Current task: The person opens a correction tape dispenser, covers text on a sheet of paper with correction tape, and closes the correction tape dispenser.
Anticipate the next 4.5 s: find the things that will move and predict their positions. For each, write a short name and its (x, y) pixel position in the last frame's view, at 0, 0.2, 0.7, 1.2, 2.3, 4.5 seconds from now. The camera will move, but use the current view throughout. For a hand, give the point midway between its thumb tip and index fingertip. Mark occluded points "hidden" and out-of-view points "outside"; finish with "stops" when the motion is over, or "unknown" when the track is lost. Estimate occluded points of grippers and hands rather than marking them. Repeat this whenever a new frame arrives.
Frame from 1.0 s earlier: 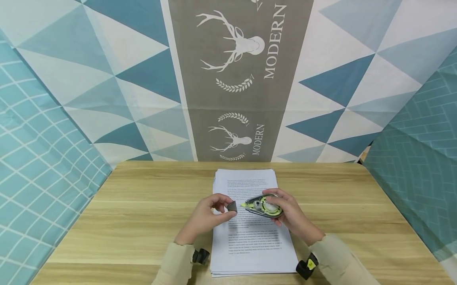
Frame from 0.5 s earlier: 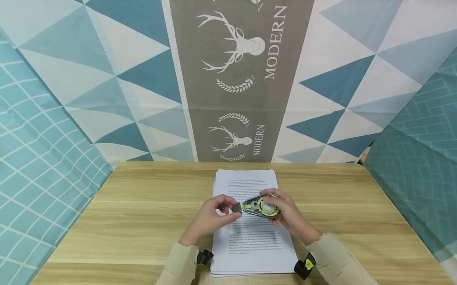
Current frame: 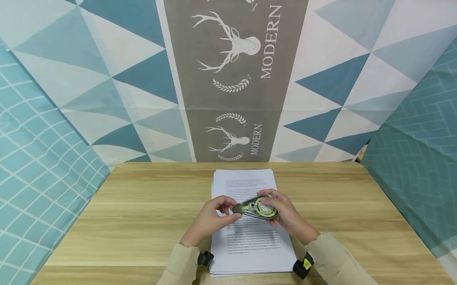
green and gray correction tape dispenser: (259, 207) (259, 208) (258, 207) (260, 208) (274, 203) (312, 191)
small dark gray dispenser cap: (237, 208) (237, 209) (237, 208) (239, 208) (256, 200) (299, 178)
left hand: (235, 214) (236, 214) (237, 214) (239, 213) (221, 231) (220, 247)
right hand: (257, 199) (256, 199) (255, 199) (255, 199) (273, 195) (316, 186)

